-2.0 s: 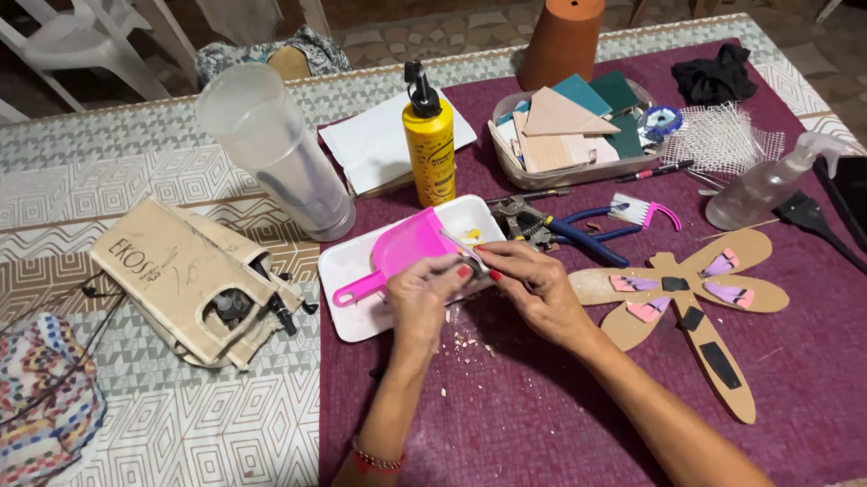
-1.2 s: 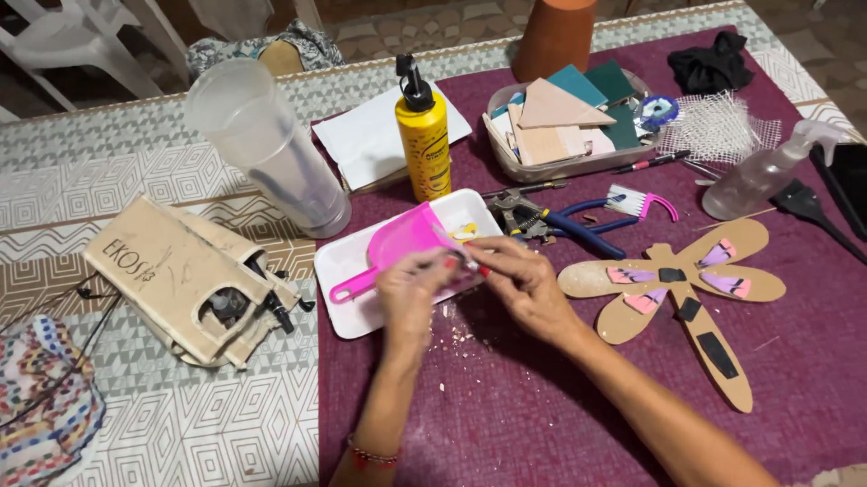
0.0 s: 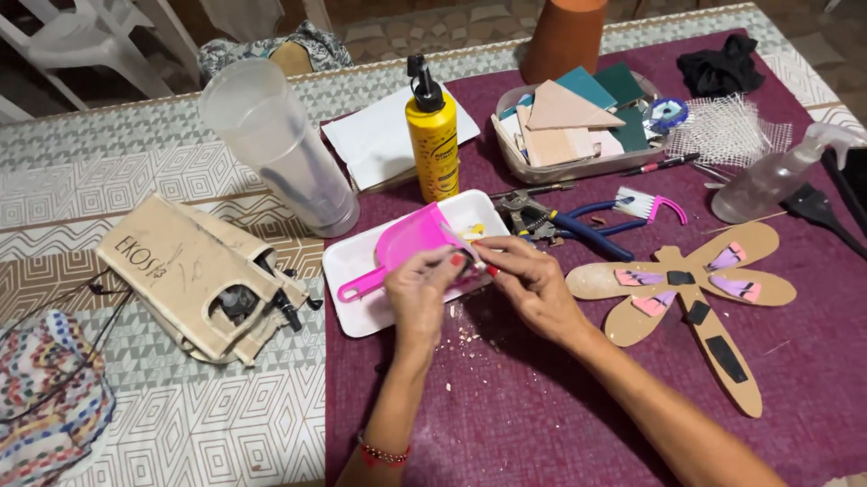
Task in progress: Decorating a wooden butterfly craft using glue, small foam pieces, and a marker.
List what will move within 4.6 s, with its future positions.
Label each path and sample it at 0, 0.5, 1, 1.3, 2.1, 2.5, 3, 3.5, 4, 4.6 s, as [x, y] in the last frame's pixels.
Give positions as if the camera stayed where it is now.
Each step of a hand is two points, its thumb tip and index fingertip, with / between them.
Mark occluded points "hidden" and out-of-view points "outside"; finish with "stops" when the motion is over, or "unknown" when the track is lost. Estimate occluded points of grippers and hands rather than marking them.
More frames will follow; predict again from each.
small round black tile piece: [462, 260] [430, 250] [442, 245] [444, 248] [449, 261] [451, 255] [450, 263] [450, 253] [447, 268] [444, 261]
flat whitish sanding file: [467, 249] [462, 255] [483, 229] [505, 216] [470, 257] [474, 250] [468, 261] [473, 249] [465, 265] [464, 257]
left hand: [460, 257]/[451, 245] [428, 248]/[416, 236] [446, 248]/[429, 235] [454, 251]/[437, 250] [449, 263]/[447, 272] [452, 256]/[451, 267] [451, 261]/[448, 271] [449, 257]/[446, 265] stops
right hand: [491, 271]/[474, 250] [487, 276]/[469, 258] [504, 255]/[488, 236] [520, 242]/[506, 217] [496, 274]/[488, 255] [495, 273]/[487, 255] [493, 279]/[487, 262] [497, 269]/[489, 249] [491, 286]/[484, 267] [491, 276]/[483, 259]

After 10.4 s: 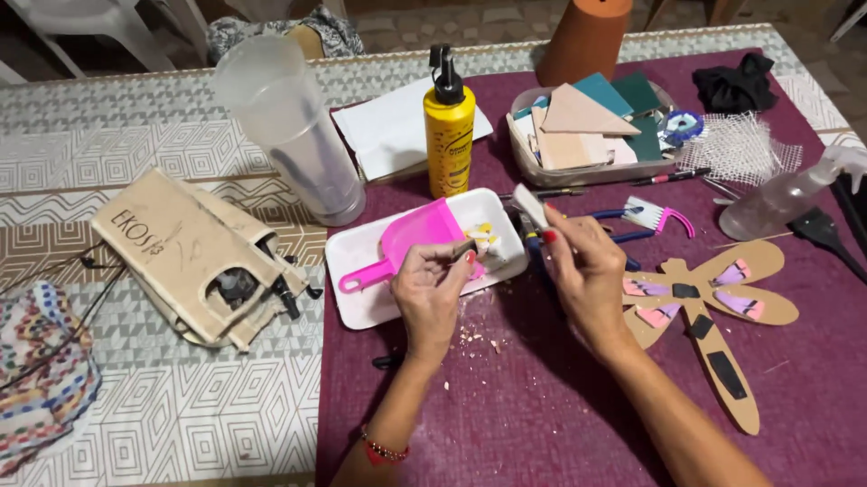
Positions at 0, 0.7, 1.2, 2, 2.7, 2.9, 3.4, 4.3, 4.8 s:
small round black tile piece: [465, 249] [464, 251] [459, 255] [469, 262] [475, 264] [482, 266] [464, 255] [481, 271] [480, 267]
flat whitish sanding file: [532, 210] [506, 226] [497, 242] [486, 252] [488, 251] [488, 247] [488, 256] stops
left hand: [470, 255]/[459, 250] [472, 253]/[460, 242] [471, 255]/[453, 237] [475, 267]/[444, 248] [483, 261]/[443, 247] [489, 266]/[451, 249] [475, 255]/[438, 238] [493, 271]/[454, 240] [491, 267]/[451, 236]
right hand: [550, 233]/[543, 207] [527, 245]/[513, 227] [518, 256]/[504, 235] [507, 265]/[492, 248] [504, 266]/[491, 249] [505, 264]/[490, 246] [506, 272]/[491, 248] [517, 268]/[499, 261] [515, 270]/[498, 260]

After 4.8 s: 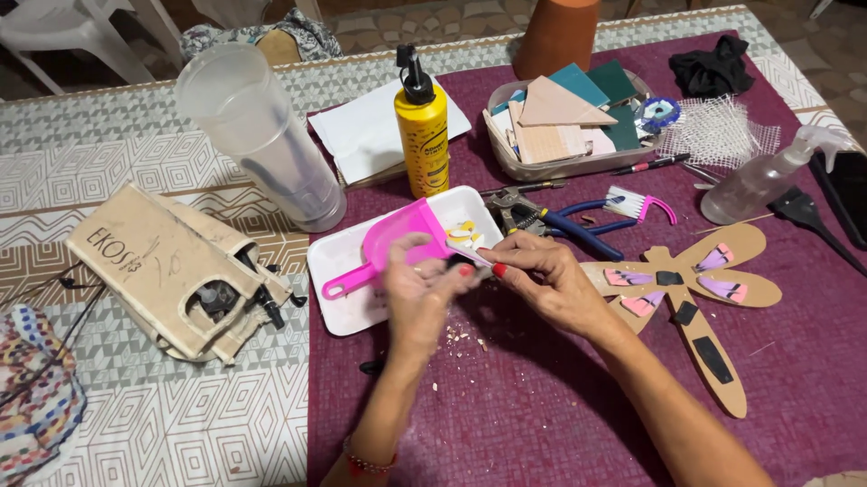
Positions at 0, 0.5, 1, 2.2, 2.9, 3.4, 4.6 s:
small round black tile piece: [461, 265] [446, 260] [420, 250] [461, 265] [464, 269] stops
flat whitish sanding file: [471, 254] [470, 252] [480, 235] [490, 253] [490, 280] [493, 284] [490, 289]
left hand: [470, 265]/[430, 236] [460, 261]/[416, 233] [426, 248]/[385, 236] [460, 262]/[452, 250] [466, 271]/[463, 264] stops
right hand: [494, 266]/[476, 257] [491, 267]/[474, 253] [501, 254]/[483, 235] [510, 258]/[491, 243] [509, 285]/[492, 273] [511, 288]/[496, 278] [511, 292]/[495, 282]

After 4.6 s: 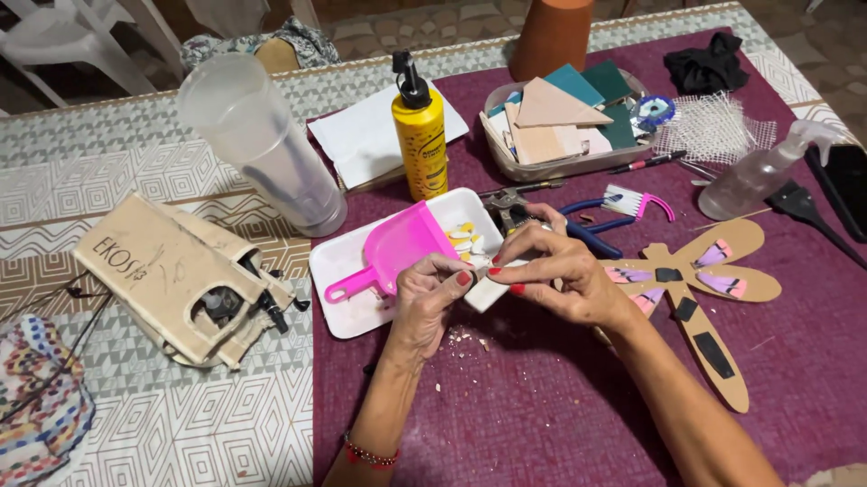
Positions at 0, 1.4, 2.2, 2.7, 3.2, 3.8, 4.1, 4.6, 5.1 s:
small round black tile piece: [467, 276] [474, 279] [470, 278] [476, 278] [473, 277] [471, 275] [462, 267] [466, 257] [444, 253]
flat whitish sanding file: [490, 288] [481, 253] [482, 251] [478, 254] [474, 255] [475, 249] [488, 234] [500, 210] [480, 234]
left hand: [471, 273]/[469, 268] [472, 271]/[465, 253] [469, 272]/[466, 259] [475, 275]/[469, 259] [473, 273]/[467, 256] [472, 273]/[465, 256] [462, 268]/[456, 253] [476, 266]/[450, 245] [456, 255]/[444, 240]
right hand: [511, 291]/[495, 282] [497, 261]/[486, 239] [500, 260]/[486, 238] [499, 264]/[485, 242] [493, 261]/[480, 242] [498, 260]/[483, 237] [508, 242]/[495, 222] [517, 227]/[505, 205] [505, 245]/[488, 235]

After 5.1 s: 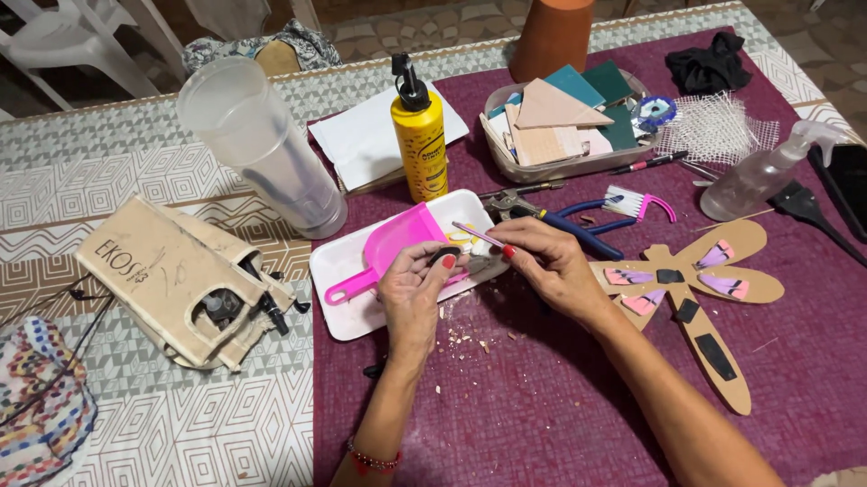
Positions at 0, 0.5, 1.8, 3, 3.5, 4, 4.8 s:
small round black tile piece: [444, 256] [464, 265] [473, 273] [423, 247] [444, 254] [456, 260] [455, 262]
flat whitish sanding file: [480, 237] [465, 250] [459, 258] [488, 228] [482, 231] [474, 251] [468, 251]
left hand: [456, 258]/[444, 242] [467, 266]/[456, 257] [480, 272]/[471, 264] [430, 249]/[414, 241] [452, 255]/[438, 247] [464, 266]/[454, 252] [460, 264]/[453, 252]
right hand: [505, 247]/[488, 237] [494, 264]/[475, 253] [493, 269]/[471, 258] [512, 241]/[497, 228] [509, 244]/[495, 227] [507, 259]/[483, 250] [503, 261]/[479, 249]

